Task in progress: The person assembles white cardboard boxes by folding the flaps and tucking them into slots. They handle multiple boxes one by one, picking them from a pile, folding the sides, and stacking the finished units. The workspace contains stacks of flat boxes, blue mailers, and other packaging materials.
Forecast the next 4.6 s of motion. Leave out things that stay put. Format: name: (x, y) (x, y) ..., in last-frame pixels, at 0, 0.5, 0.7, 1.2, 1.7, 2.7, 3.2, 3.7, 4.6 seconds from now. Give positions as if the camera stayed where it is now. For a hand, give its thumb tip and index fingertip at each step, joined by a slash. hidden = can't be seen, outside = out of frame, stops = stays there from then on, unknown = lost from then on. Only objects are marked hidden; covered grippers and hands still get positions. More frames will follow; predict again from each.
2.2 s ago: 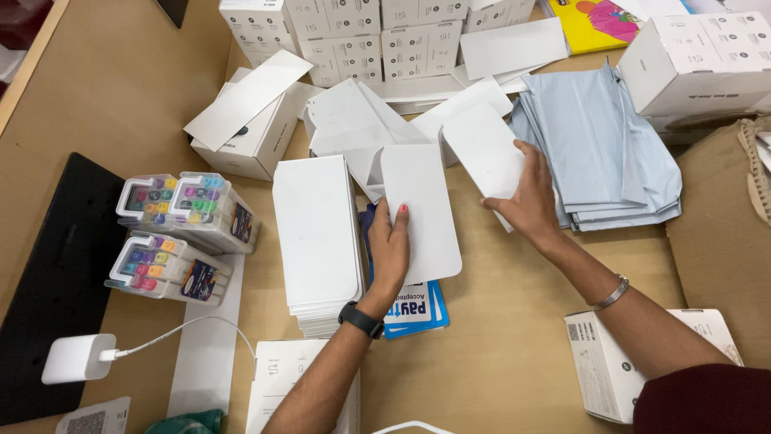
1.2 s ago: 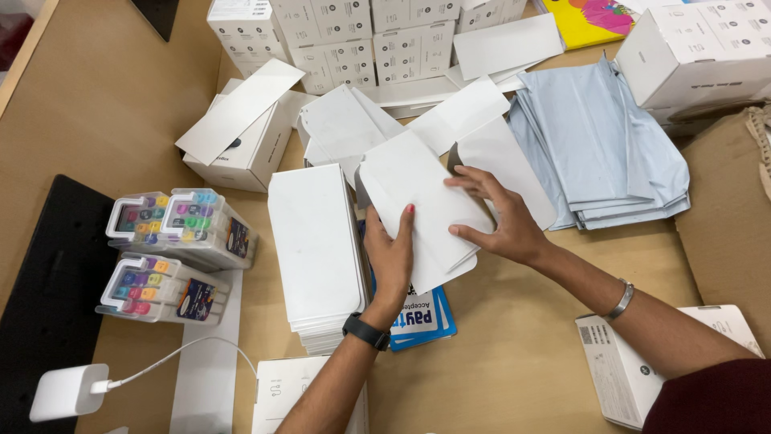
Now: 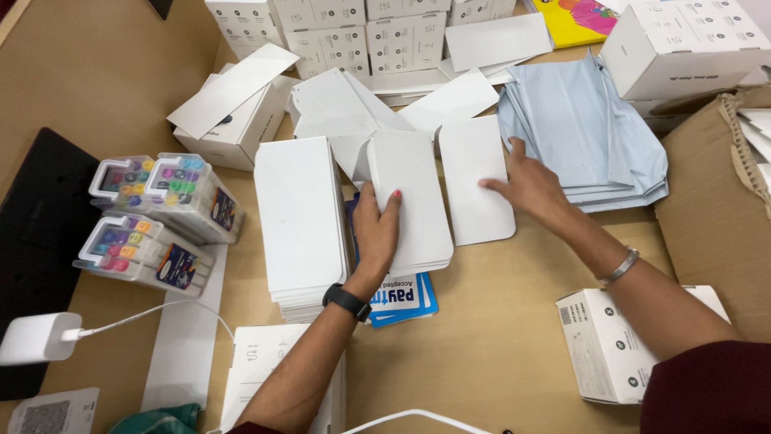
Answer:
bunch of white folded cards: (407, 203) (434, 234) (429, 205) (421, 198) (431, 186) (298, 202) (289, 208) (297, 211) (297, 211)
white folded card: (407, 197) (431, 229) (426, 200) (417, 196) (428, 181) (294, 200) (285, 207) hidden hidden
white folded card: (476, 178) (382, 109) (289, 177) (290, 212) (290, 212) hidden hidden hidden hidden
pile of white folded cards: (337, 111) (337, 111) (337, 111) (337, 111) (337, 111) (337, 111) (337, 111) (337, 111) (335, 127)
left hand: (397, 192)/(388, 188) (407, 206)/(409, 198) (408, 200)/(407, 207) (399, 190)/(396, 186) (382, 174)/(403, 174) (419, 221)/(417, 222) (416, 222)/(418, 218) stops
right hand: (479, 183)/(516, 138) (426, 107)/(421, 106) (314, 164)/(320, 163) (433, 142)/(452, 117) (442, 171)/(435, 156) (314, 186)/(322, 173) (317, 215)/(337, 199) (301, 178)/(224, 201) (354, 174)/(342, 102)

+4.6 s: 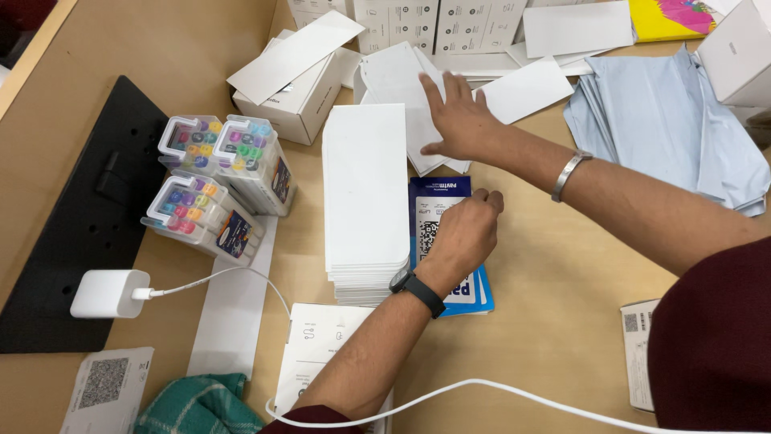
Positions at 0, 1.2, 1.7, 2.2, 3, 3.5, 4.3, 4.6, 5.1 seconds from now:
pile of white folded cards: (413, 102) (503, 156) (520, 160) (516, 156) (540, 157) (556, 205) (556, 205) (547, 147) (564, 153)
white folded card: hidden hidden hidden hidden (621, 111) (651, 144) outside stops
left hand: (484, 216)/(490, 210) (494, 224)/(495, 222) (500, 227)/(507, 229) (503, 219)/(496, 223) (498, 211)/(495, 187) (500, 210)/(496, 183) (499, 216)/(493, 190) (498, 218)/(495, 194) (498, 219)/(494, 196)
right hand: (425, 155)/(424, 75) (526, 234)/(512, 154) (525, 239)/(530, 164) (511, 227)/(532, 165) (593, 142)/(600, 148) (537, 205)/(568, 139) (529, 218)/(565, 141) (547, 213)/(564, 142) (597, 161)/(595, 137)

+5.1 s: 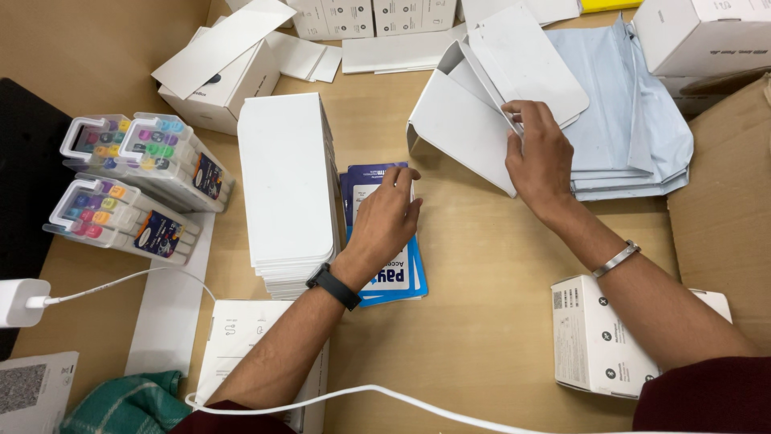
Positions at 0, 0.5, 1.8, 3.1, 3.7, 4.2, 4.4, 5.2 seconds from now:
pile of white folded cards: (464, 130) (437, 161) (438, 159) (450, 168) stops
white folded card with QR code: hidden (468, 120) (523, 80) stops
white folded card: hidden (436, 164) (433, 153) (434, 134) (456, 108) (471, 102) (471, 102) (482, 98)
left hand: (418, 202)/(412, 179) (415, 201)/(410, 178) (420, 197)/(414, 180) (428, 211)/(424, 186) (429, 213)/(429, 189) (428, 217)/(427, 194) (429, 215)/(428, 193) (422, 204)/(419, 183)
right hand: (512, 135)/(508, 111) (499, 128)/(494, 119) (446, 218)/(463, 128) (463, 191)/(465, 117) (476, 167)/(493, 100) (447, 193)/(472, 114) (450, 190)/(487, 113) (496, 143)/(490, 112)

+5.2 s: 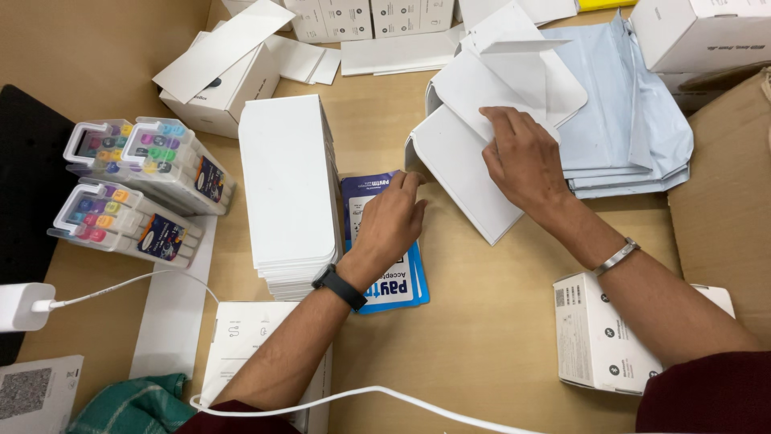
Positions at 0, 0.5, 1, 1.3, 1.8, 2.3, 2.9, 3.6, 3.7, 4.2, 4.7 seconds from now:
white paper strip: (223, 49) (223, 49) (216, 38) (221, 40) (234, 49) (370, 98) (357, 146) stops
bunch of white paper strips: (304, 61) (304, 61) (304, 61) (304, 61) (304, 61) (304, 61) (290, 46) (311, 64) (315, 68) (377, 127) (408, 123)
left hand: (422, 204)/(418, 183) (397, 160)/(392, 150) (381, 151)/(385, 142) (381, 150)/(384, 141) (378, 148)/(381, 140) (376, 150)/(378, 140) (365, 143)/(368, 131) (365, 140)/(367, 131) (366, 141)/(368, 131) (383, 135)/(417, 160) (424, 167)/(418, 161)
right hand: (494, 141)/(488, 110) (365, 91)/(355, 77) (287, 44)/(258, 29) (312, 62)/(302, 58) (308, 56)/(290, 45) (388, 86)/(416, 90) (301, 78)/(304, 33) (350, 110)/(355, 70) (353, 111)/(365, 73) (415, 160)/(431, 90) (452, 236)/(467, 158)

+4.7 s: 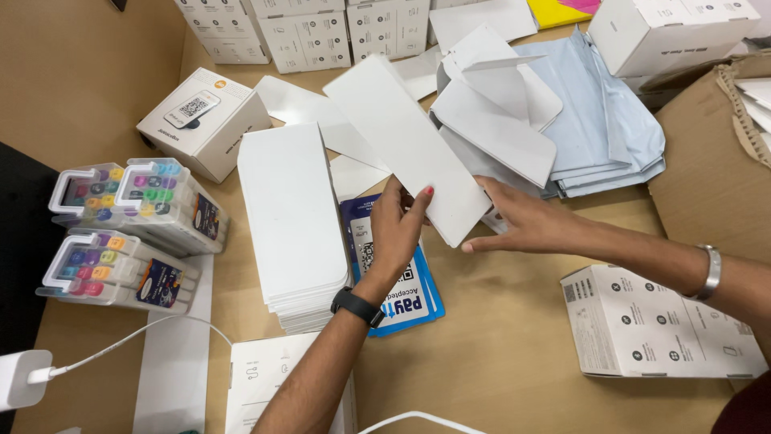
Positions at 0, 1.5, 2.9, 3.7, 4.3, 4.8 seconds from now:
white folded card: (494, 133) (494, 133) (487, 112) (464, 119) (423, 149) (426, 162)
bunch of white paper strips: (407, 147) outside hidden hidden hidden hidden
left hand: (430, 189)/(421, 183) (561, 270)/(567, 227) (440, 184)/(435, 178) (448, 191)/(440, 188) (447, 199)/(444, 200) (445, 193)/(440, 194)
right hand: (465, 252)/(469, 176) outside (487, 166)/(501, 122) (486, 172)/(521, 99) (453, 215)/(478, 131) (475, 174)/(480, 137)

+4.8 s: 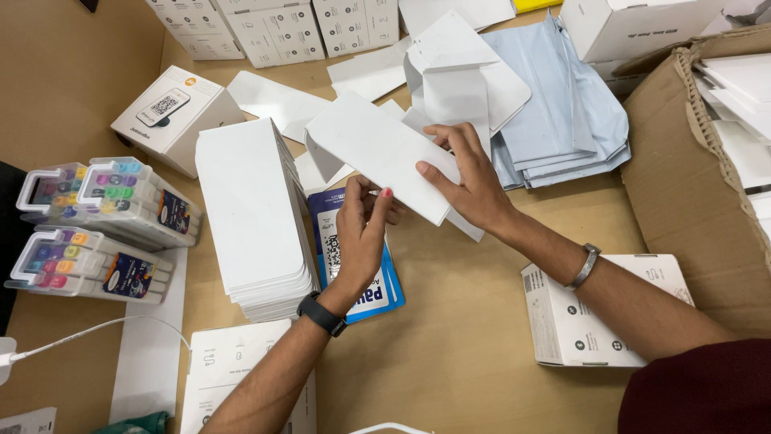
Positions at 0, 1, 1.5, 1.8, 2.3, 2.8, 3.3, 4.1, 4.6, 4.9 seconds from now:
white folded card: (383, 157) (370, 181) (391, 188) (396, 178) (396, 153) (404, 151) (266, 98) (238, 192) (243, 201) (243, 201)
white folded card: (445, 165) (445, 165) (445, 165) (445, 165) (445, 165) (445, 165) (445, 165) (445, 165) (433, 175) (421, 170)
left hand: (389, 188)/(387, 188) (436, 219)/(411, 189) (444, 232)/(411, 179) (443, 230)/(364, 150) (423, 211)/(363, 152) (411, 205)/(367, 158) (327, 181)/(231, 124) (289, 224)/(221, 197) (389, 225)/(369, 191) (384, 222)/(365, 196)
right hand: (419, 168)/(427, 131) (408, 202)/(390, 188) (407, 197)/(388, 179) (406, 196)/(387, 175) (417, 184)/(397, 176) (417, 181)/(398, 178) (419, 171)/(394, 170) (435, 160)/(444, 142) (426, 198)/(461, 140) (423, 205)/(453, 140)

